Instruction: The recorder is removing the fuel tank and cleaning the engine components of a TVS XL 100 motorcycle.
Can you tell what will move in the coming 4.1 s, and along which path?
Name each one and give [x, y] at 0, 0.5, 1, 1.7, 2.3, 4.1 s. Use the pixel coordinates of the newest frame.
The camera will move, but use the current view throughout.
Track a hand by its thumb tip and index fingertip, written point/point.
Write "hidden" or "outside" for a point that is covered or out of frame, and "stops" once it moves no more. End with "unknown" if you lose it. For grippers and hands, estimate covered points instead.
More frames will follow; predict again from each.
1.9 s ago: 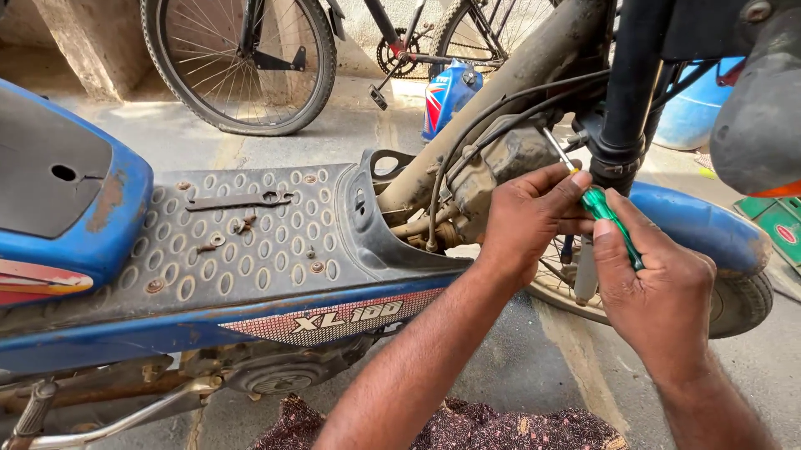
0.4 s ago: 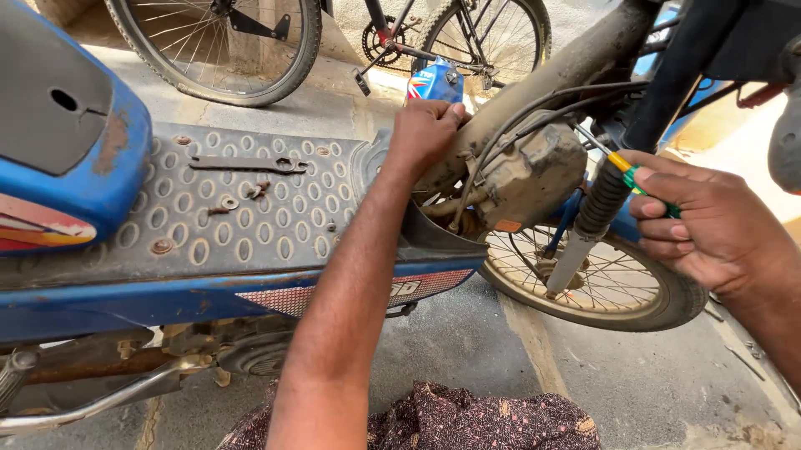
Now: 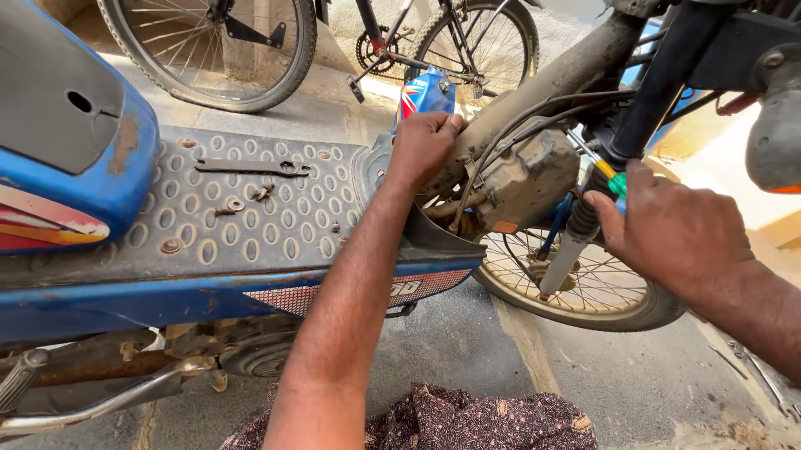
green-handled screwdriver: [611, 176] [634, 193] [665, 216] [637, 209] [552, 160] [602, 149]
left hand: [458, 117]/[458, 122] [582, 215]/[634, 166] [654, 224]/[688, 191] [614, 201]/[655, 166] [517, 141]/[549, 105] [579, 162]/[596, 126]
right hand: [612, 209]/[625, 183] [613, 205]/[629, 202] [650, 244]/[680, 233] [632, 245]/[676, 188] [532, 208]/[560, 202] [621, 188]/[653, 162]

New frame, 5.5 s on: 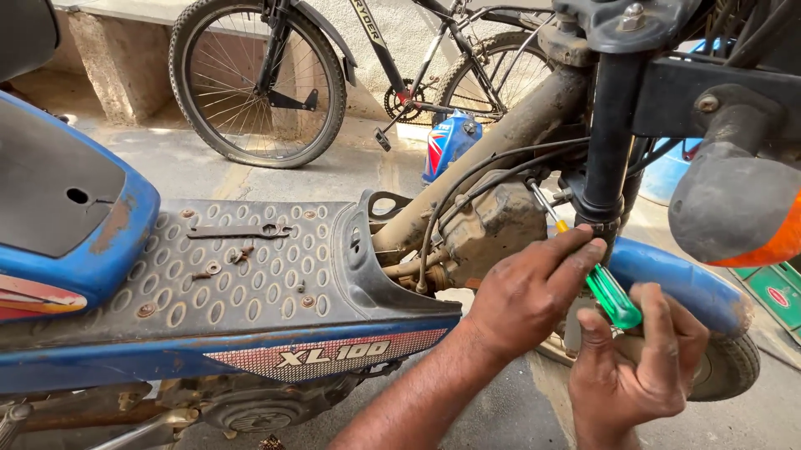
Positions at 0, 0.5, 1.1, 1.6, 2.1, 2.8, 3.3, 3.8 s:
green-handled screwdriver: [588, 265] [592, 264] [576, 260] [548, 265] [535, 273] outside [463, 449] [462, 441]
left hand: [575, 280]/[598, 241] [577, 274]/[592, 244] [581, 297]/[599, 250] [565, 262]/[552, 243] [541, 279]/[533, 263] outside [461, 449]/[464, 431] [458, 443]/[462, 422]
right hand: [587, 307]/[634, 290] [603, 311]/[630, 297] [581, 296]/[604, 280] [606, 244]/[597, 224] [546, 179]/[549, 175] [615, 140]/[629, 144] unknown

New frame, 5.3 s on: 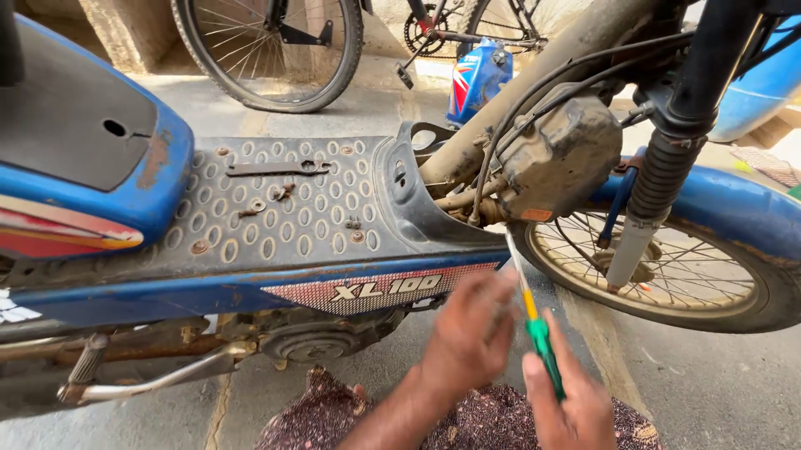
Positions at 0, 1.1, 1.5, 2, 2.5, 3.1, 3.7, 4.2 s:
green-handled screwdriver: [536, 325] [502, 253] [512, 250] [517, 255] [512, 258] [524, 249] [531, 242] [518, 241]
left hand: [522, 322]/[533, 284] [500, 229]/[486, 215] [498, 224]/[489, 213] [495, 195]/[486, 181] [490, 181]/[479, 173] [489, 176]/[484, 163] [494, 176]/[482, 171] [488, 174]/[482, 179]
right hand: [529, 359]/[548, 312] [500, 274]/[506, 236] [532, 264]/[512, 252] [541, 271]/[518, 251] [525, 279]/[512, 251] [543, 252]/[512, 238] [530, 248]/[532, 227] [525, 239]/[505, 222]

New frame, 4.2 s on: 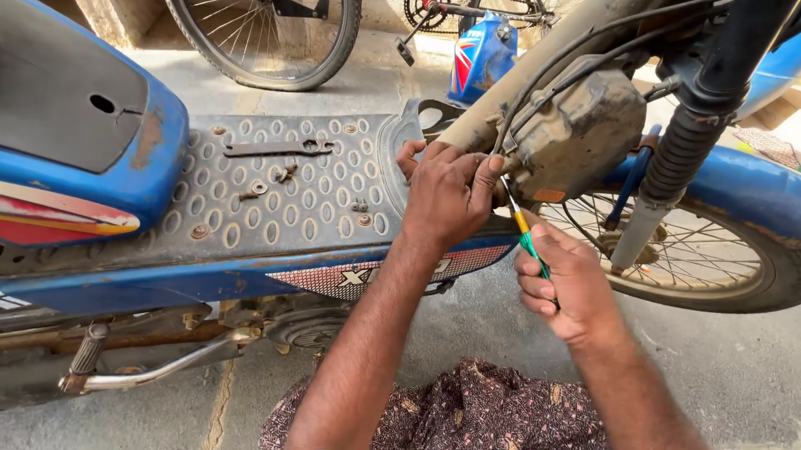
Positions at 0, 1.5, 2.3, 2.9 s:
green-handled screwdriver: [526, 238] [533, 255] [473, 201] [452, 179]
left hand: [496, 166]/[491, 171] [490, 184]/[486, 190] [430, 135]/[423, 146] [416, 130]/[406, 146]
right hand: [533, 236]/[514, 217] [543, 249]/[531, 250] [482, 193]/[462, 209] [454, 205]/[467, 175]

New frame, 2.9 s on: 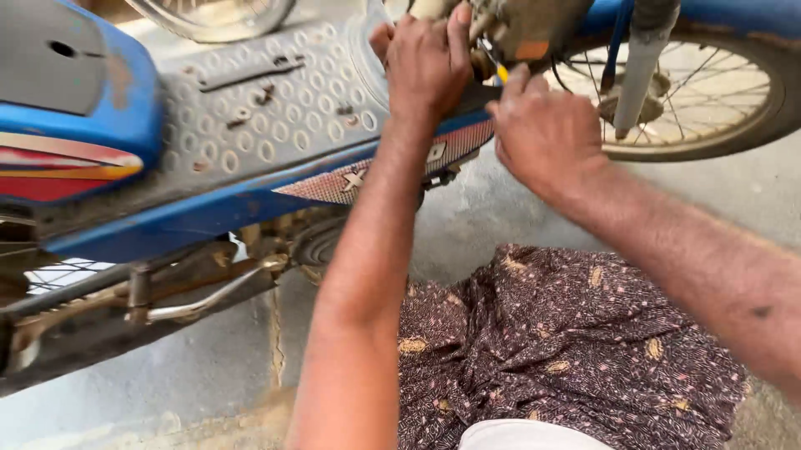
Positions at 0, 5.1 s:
green-handled screwdriver: [503, 75] [518, 284]
left hand: [460, 13]/[447, 38] outside/[421, 3]
right hand: [505, 107]/[522, 68] [523, 286]/[522, 274]

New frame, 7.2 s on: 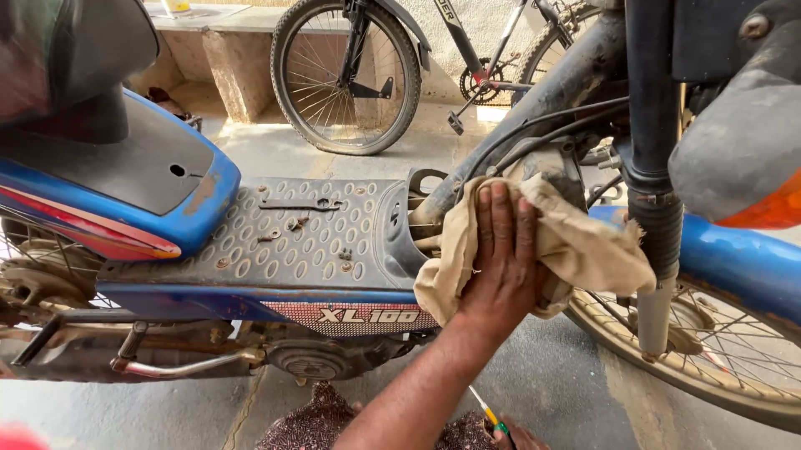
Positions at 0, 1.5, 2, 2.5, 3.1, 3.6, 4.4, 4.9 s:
green-handled screwdriver: [494, 420] hidden [528, 289] [581, 317] [606, 385] [602, 395] [558, 383] [554, 391]
beige cleaning rag: [532, 247] [487, 349] [481, 333] [478, 355] [435, 207] [457, 205] [447, 214] [433, 247]
left hand: [538, 248]/[523, 202] [428, 331]/[435, 323] [414, 314]/[417, 310] [436, 336]/[442, 344] [467, 199]/[462, 160] [478, 209]/[467, 175] [454, 199]/[453, 162] [482, 177]/[475, 145]
right hand: [500, 425]/[505, 411] [511, 353]/[510, 344] [509, 294]/[513, 296] [556, 321]/[558, 316] [579, 381]/[582, 374] [576, 389]/[582, 386] [536, 380]/[544, 371] [536, 390]/[543, 382]

